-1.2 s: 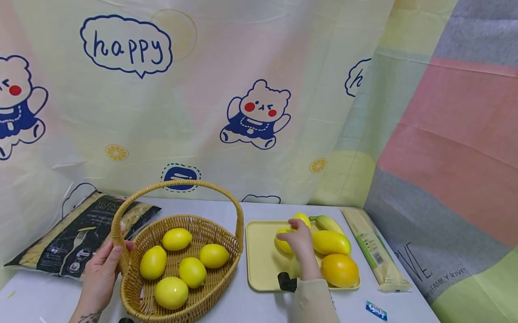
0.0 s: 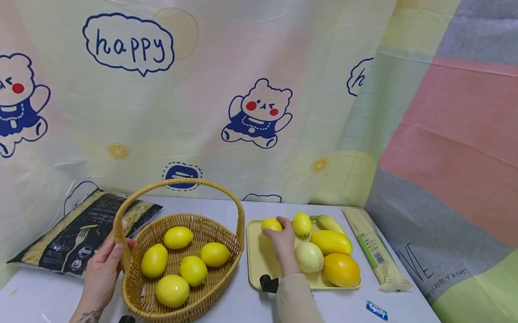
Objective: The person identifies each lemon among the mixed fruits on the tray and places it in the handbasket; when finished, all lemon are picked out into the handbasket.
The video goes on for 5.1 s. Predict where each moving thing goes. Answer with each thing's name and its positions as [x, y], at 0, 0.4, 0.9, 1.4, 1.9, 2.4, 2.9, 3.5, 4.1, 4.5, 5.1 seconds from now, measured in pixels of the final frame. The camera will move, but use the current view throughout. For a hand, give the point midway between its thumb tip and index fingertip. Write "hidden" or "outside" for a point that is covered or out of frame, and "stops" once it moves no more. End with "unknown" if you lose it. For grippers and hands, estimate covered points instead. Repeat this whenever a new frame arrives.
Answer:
yellow lemon: [272, 228] [274, 227] [238, 261] [182, 283] [176, 295] [187, 296] stops
right hand: [274, 218] [276, 217] [241, 248] [189, 268] [183, 267] [194, 251] [254, 230] [297, 213] [301, 207] [301, 210] [297, 212]

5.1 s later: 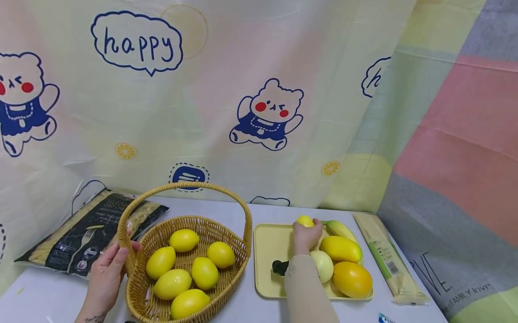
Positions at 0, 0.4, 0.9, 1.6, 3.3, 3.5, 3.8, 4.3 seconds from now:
yellow lemon: [190, 304] [190, 304] [190, 304] [190, 304] [190, 304] [190, 304] [201, 294] hidden
yellow lemon: [305, 224] [296, 206] [278, 220] [178, 283] [162, 304] [162, 304] [164, 294] hidden
left hand: [146, 228] [146, 228] [146, 228] [147, 228] [150, 258] [150, 266] [152, 257] unknown
right hand: [305, 216] [297, 199] [278, 211] [189, 269] [251, 255] [247, 257] [247, 252] unknown

